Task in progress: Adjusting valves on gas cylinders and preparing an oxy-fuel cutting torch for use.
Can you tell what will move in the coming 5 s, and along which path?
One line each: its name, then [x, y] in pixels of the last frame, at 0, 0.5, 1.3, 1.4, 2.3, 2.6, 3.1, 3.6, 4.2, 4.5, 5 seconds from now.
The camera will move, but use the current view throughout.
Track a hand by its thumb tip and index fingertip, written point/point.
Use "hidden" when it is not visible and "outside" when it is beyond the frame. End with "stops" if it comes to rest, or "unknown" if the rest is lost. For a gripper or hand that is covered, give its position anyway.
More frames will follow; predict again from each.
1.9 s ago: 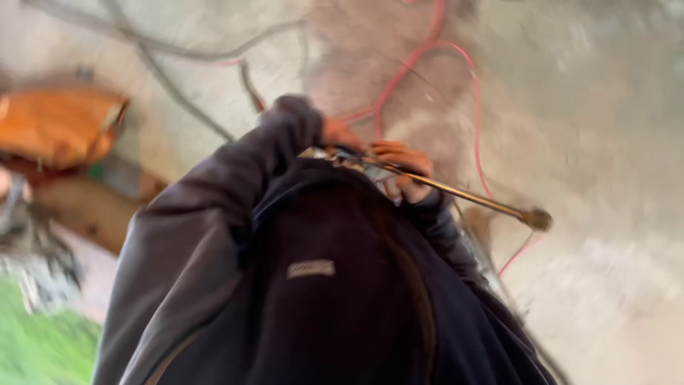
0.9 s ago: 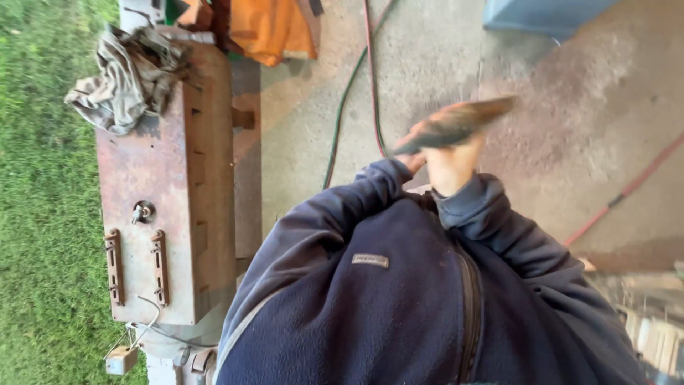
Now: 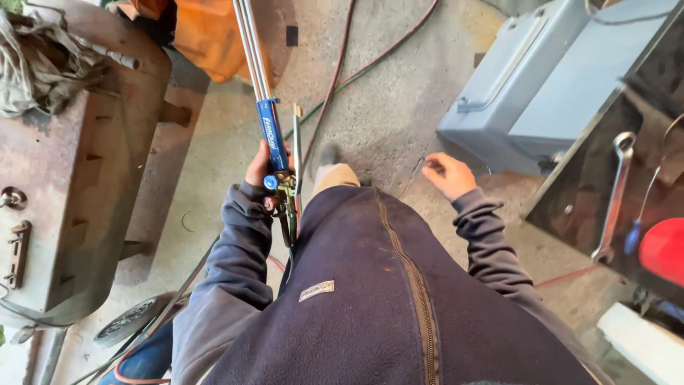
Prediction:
blue-handled cutting torch: [265, 104] [339, 4] [279, 36] [262, 28] [301, 77] [281, 102] [223, 162] [218, 188] [80, 158] [36, 162] outside
red and green twin gas hose: [333, 86] outside [340, 20] [334, 30] [335, 51] [317, 69] [274, 143] [278, 183] [223, 209] [198, 213] [213, 212]
left hand: [261, 141]/[286, 147] [325, 30]/[336, 56] [271, 69]/[282, 85] [259, 61]/[272, 76] [286, 106]/[292, 118] [270, 138]/[272, 146] [223, 206]/[227, 206] [222, 232]/[223, 222] [121, 204]/[118, 190] [95, 208]/[86, 196] [51, 225]/[44, 214]
right hand: [425, 173]/[428, 162] [432, 113]/[435, 105] [425, 122]/[428, 123] [418, 124]/[420, 123] [418, 169]/[420, 168] [407, 184]/[407, 186] [374, 245]/[380, 246] [392, 225]/[393, 219] [375, 233]/[376, 228] [375, 214]/[377, 210] [367, 209]/[368, 204]

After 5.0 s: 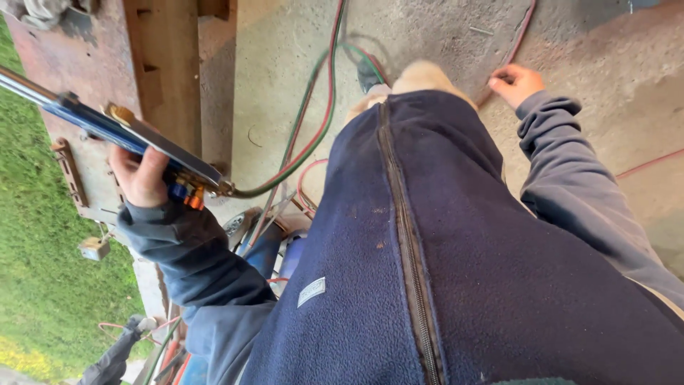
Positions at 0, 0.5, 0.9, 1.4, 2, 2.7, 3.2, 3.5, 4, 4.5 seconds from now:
blue-handled cutting torch: [69, 109] [159, 1] outside [478, 49] outside outside outside outside outside outside
red and green twin gas hose: [329, 107] [355, 71] outside outside outside outside outside outside outside outside
left hand: [161, 146]/[149, 134] [252, 65]/[235, 31] [422, 69]/[409, 55] [450, 96]/[442, 79] outside outside outside outside outside outside
right hand: [495, 83]/[494, 77] [546, 108]/[546, 100] [567, 113]/[565, 108] [583, 15]/[565, 9] outside outside unknown

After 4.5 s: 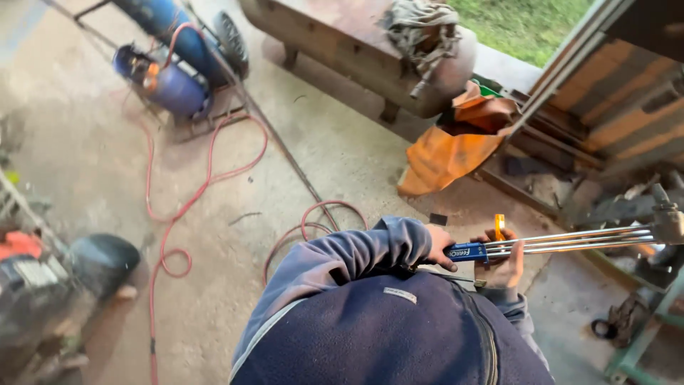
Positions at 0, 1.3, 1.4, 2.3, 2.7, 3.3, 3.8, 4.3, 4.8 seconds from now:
blue-handled cutting torch: [483, 251] [465, 294] [463, 305] [468, 331] [466, 327] [464, 328] [464, 338] [460, 326] [443, 330]
red and green twin gas hose: [318, 203] [337, 155] [349, 170] [356, 178] [356, 179] [355, 176] [355, 182] [358, 180] [372, 193]
orange lighter: [499, 227] [498, 296] [497, 312] [497, 339] [496, 337] [494, 334] [490, 328] [486, 322] [482, 316]
left hand: [458, 274]/[447, 256] [380, 256]/[395, 267] [378, 259]/[397, 272] [377, 285]/[396, 271] [378, 281]/[394, 269] [374, 281]/[394, 275] [378, 288]/[394, 273] [376, 286]/[385, 265] [412, 334]/[421, 306]
right hand: [531, 247]/[511, 231] [532, 322]/[511, 303] [529, 328]/[506, 315] [525, 360]/[504, 345] [522, 354]/[498, 339] [526, 361]/[500, 344] [516, 370]/[495, 356] [515, 355]/[490, 339] [507, 361]/[482, 330]

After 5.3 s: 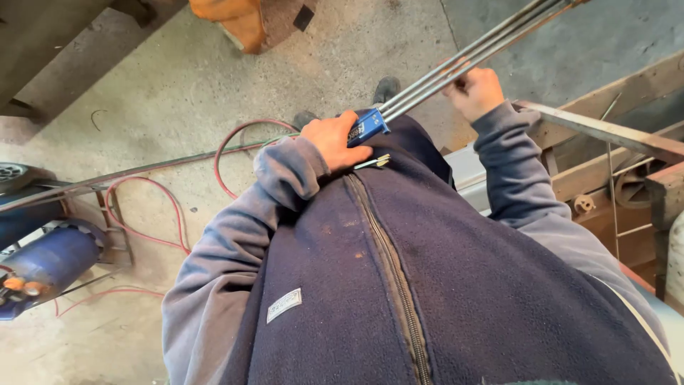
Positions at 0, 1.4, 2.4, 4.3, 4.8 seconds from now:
blue-handled cutting torch: [378, 119] [338, 123] [339, 97] [396, 16] [490, 48]
red and green twin gas hose: [219, 153] [212, 163] [201, 168] hidden [138, 177]
left hand: [364, 152]/[351, 129] [337, 152]/[326, 134] [345, 128]/[328, 109] [405, 52]/[389, 37] [478, 79]/[459, 62]
right hand: [445, 88]/[442, 70] outside [381, 63]/[358, 70] unknown

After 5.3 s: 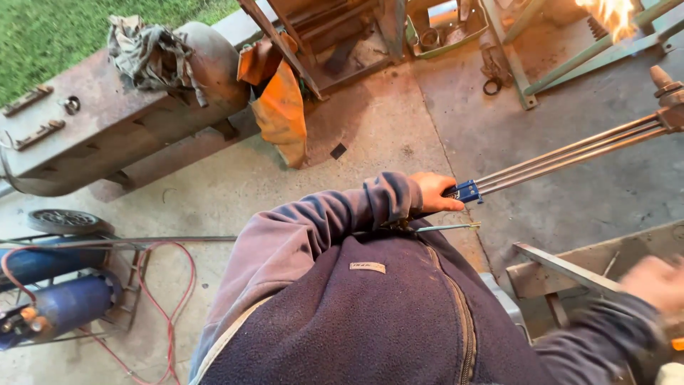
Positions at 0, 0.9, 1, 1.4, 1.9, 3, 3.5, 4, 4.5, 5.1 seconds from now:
blue-handled cutting torch: [472, 189] [504, 165] [493, 171] [471, 189] [466, 199] [459, 202] [461, 202] [456, 202] stops
red and green twin gas hose: [198, 238] [173, 236] [162, 233] [199, 212] [254, 181] [190, 220] [189, 223] [186, 224] [179, 224] [178, 224]
left hand: [458, 207]/[447, 197] [488, 187]/[481, 172] [474, 194]/[469, 179] [445, 190]/[453, 189] [366, 217]/[375, 198] [363, 222]/[356, 212] [365, 226]/[355, 214] [376, 231]/[383, 216] stops
right hand: [665, 267]/[678, 256] [376, 183]/[366, 176] [375, 182]/[362, 176] [432, 235]/[398, 216] [465, 218]/[413, 211] [457, 221]/[408, 217] [457, 226]/[409, 219] stops

